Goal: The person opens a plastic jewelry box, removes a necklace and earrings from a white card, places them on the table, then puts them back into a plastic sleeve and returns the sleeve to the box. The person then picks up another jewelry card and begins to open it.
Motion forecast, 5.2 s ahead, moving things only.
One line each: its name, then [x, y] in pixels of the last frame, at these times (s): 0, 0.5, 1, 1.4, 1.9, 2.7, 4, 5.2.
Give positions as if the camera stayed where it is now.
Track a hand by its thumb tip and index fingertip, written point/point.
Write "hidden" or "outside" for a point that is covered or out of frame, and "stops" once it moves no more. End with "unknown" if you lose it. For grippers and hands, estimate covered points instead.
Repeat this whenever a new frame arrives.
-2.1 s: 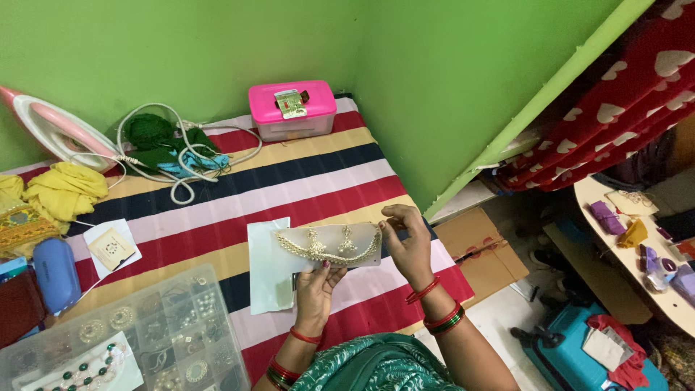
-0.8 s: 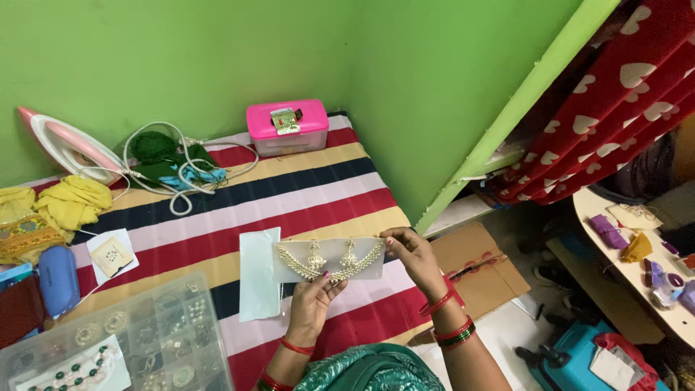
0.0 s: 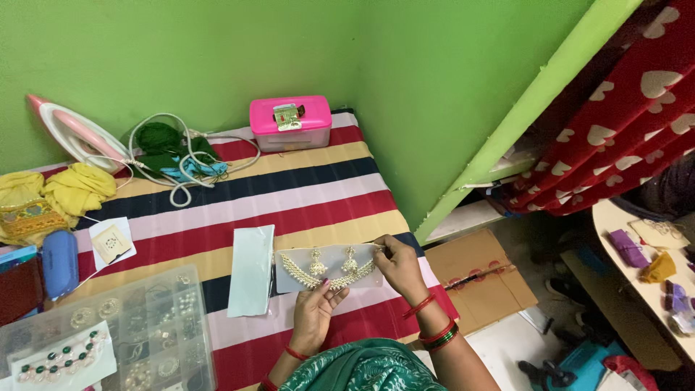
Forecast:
pearl and gold necklace: [328, 283] [327, 280] [327, 280] [326, 279] [326, 280] [323, 280] [329, 280] [352, 303]
translucent jewelry card with earrings: [329, 267] [329, 263] [329, 262] [327, 261] [328, 262] [323, 263] [328, 262] [360, 283]
left hand: [325, 281]/[329, 282] [322, 277]/[328, 280] [322, 278]/[328, 282] [322, 278]/[326, 280] [322, 278]/[329, 282] [320, 277]/[326, 279] [324, 277]/[328, 288] [343, 294]/[354, 289]
right hand: [375, 252]/[376, 250] [375, 247]/[376, 244] [371, 252]/[380, 246] [369, 250]/[377, 246] [376, 250]/[379, 244] [375, 252]/[382, 251] [388, 242]/[393, 236] [331, 244]/[319, 245]

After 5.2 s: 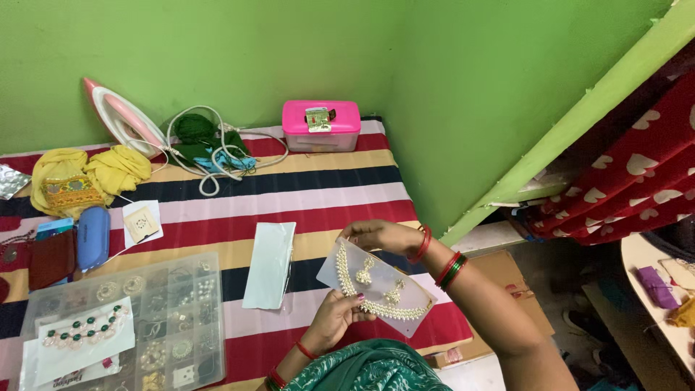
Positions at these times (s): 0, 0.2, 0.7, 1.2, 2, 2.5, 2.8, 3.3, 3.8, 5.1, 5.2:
pearl and gold necklace: [367, 305] [368, 310] [372, 324] [375, 328] [375, 327] [369, 313] [365, 309] [347, 287] [338, 286] [361, 275] [364, 262]
translucent jewelry card with earrings: [376, 287] [378, 293] [383, 306] [388, 311] [389, 313] [379, 299] [378, 294] [356, 276] [342, 274] stops
left hand: [358, 296]/[369, 291] [361, 297]/[371, 298] [364, 306]/[370, 303] [366, 312]/[376, 311] [368, 313]/[378, 313] [359, 301]/[370, 299] [357, 298]/[365, 296] [346, 281]/[350, 280] [328, 275]/[314, 263] [346, 276]/[349, 261] [370, 330]/[378, 312]
right hand: [352, 244]/[339, 244] [357, 250]/[347, 250] [357, 241]/[354, 244] [369, 251]/[364, 252] [371, 261]/[368, 259] [365, 258]/[362, 254] [364, 256]/[354, 253] [344, 245]/[344, 242] [334, 249]/[332, 246] [366, 224]/[356, 229] [369, 213]/[358, 219]

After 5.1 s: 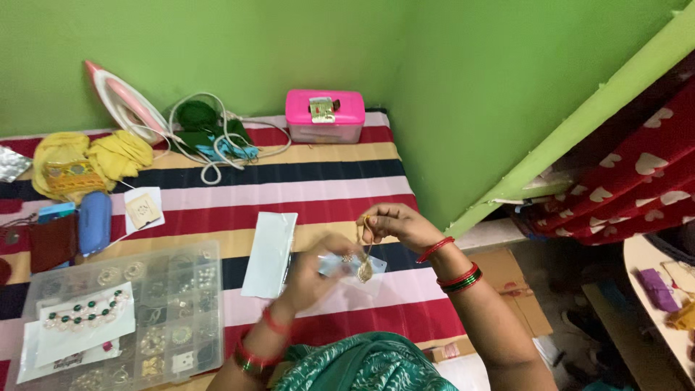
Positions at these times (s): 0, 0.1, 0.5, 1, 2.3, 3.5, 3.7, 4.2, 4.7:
pearl and gold necklace: [365, 269] [368, 257] [342, 245] [339, 273] [307, 239] [323, 190] [324, 206] [313, 211] [311, 223]
left hand: [350, 270]/[354, 255] [374, 325]/[383, 308] [374, 340]/[385, 318] [333, 245]/[339, 217] [301, 195]/[310, 203] [214, 134]/[266, 111] [230, 135]/[272, 129] [247, 144]/[279, 145] [262, 156]/[285, 160]
right hand: [372, 218]/[361, 224] [375, 207]/[364, 213] [374, 206]/[359, 208] [358, 234]/[348, 240] [365, 180]/[361, 188] [388, 154]/[383, 140] [382, 161]/[375, 155] [335, 205]/[334, 201] [323, 236]/[320, 235]

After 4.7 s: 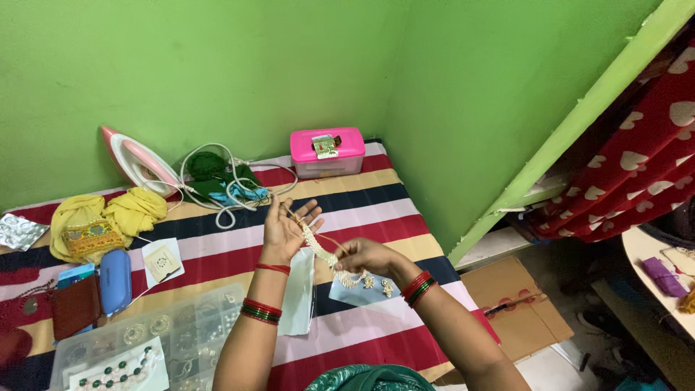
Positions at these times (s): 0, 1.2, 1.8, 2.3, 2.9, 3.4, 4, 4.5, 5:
pearl and gold necklace: [325, 255] [328, 223] [327, 247] [347, 255] [350, 237] [358, 235] [361, 317] [364, 311] [353, 309]
left hand: [273, 196]/[293, 198] [314, 202]/[329, 198] [292, 187]/[312, 185] [321, 213]/[321, 210] [328, 218]/[339, 221] [343, 214]/[347, 206] [340, 298]/[340, 292] [332, 287]/[332, 275] [333, 289]/[325, 280]
right hand: [338, 266]/[334, 266] [366, 250]/[375, 261] [347, 271]/[345, 275] [359, 251]/[342, 250] [365, 255]/[360, 254] [392, 254]/[394, 246] [388, 315]/[387, 309] [384, 286]/[384, 282] [345, 275]/[341, 265]

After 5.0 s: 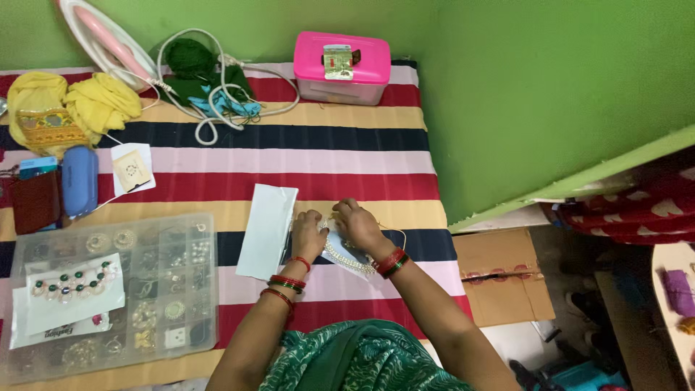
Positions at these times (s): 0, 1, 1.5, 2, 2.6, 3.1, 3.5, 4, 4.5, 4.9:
pearl and gold necklace: [341, 257] [351, 266] [349, 264] [349, 264] [354, 269] [361, 273] [355, 268] [329, 244] [356, 261] [349, 263]
left hand: [324, 230]/[318, 219] [326, 226]/[327, 223] [330, 228]/[327, 227] [329, 229]/[324, 229] [326, 229]/[323, 224] [334, 240]/[333, 236] [323, 235]/[324, 232] [374, 242]/[378, 236] stops
right hand: [339, 222]/[337, 211] [333, 219]/[329, 214] [330, 221]/[328, 217] [327, 220]/[326, 217] [331, 217]/[325, 216] [338, 227]/[335, 223] [356, 217]/[354, 212] [403, 251]/[395, 240] [396, 247]/[396, 245] [390, 243]/[390, 239]

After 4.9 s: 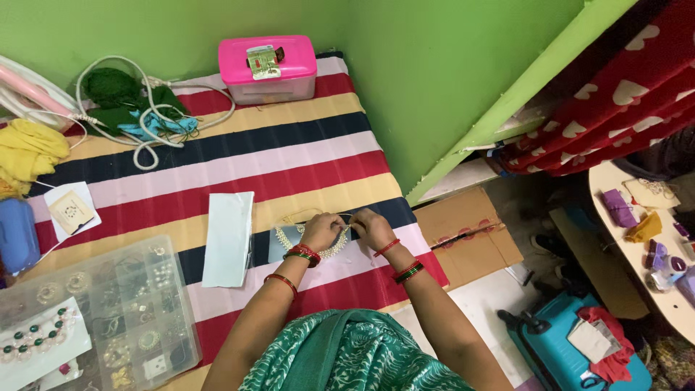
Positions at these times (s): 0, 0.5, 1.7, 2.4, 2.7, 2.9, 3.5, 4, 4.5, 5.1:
pearl and gold necklace: [319, 253] [318, 256] [286, 254] [304, 259] [311, 257] [312, 257] [308, 257] [305, 251] [304, 221] [297, 232]
translucent jewelry card with earrings: [307, 240] [307, 240] [307, 240] [303, 243] [309, 244] [312, 245] [309, 243] [306, 234] [305, 197] [305, 210]
left hand: [339, 227]/[342, 225] [346, 235]/[338, 232] [327, 237]/[325, 233] [288, 254]/[284, 242] [298, 240]/[296, 230] [291, 237]/[294, 232] [270, 236]/[269, 232] [268, 231]/[273, 221] [274, 218]/[279, 201] [288, 237]/[296, 228]
right hand: [354, 224]/[353, 221] [349, 228]/[349, 223] [350, 221]/[351, 211] [313, 237]/[312, 228] [331, 233]/[332, 227] [346, 235]/[349, 231] [342, 244]/[350, 236] [343, 228]/[342, 223] [353, 188]/[352, 180] [307, 192]/[321, 179]

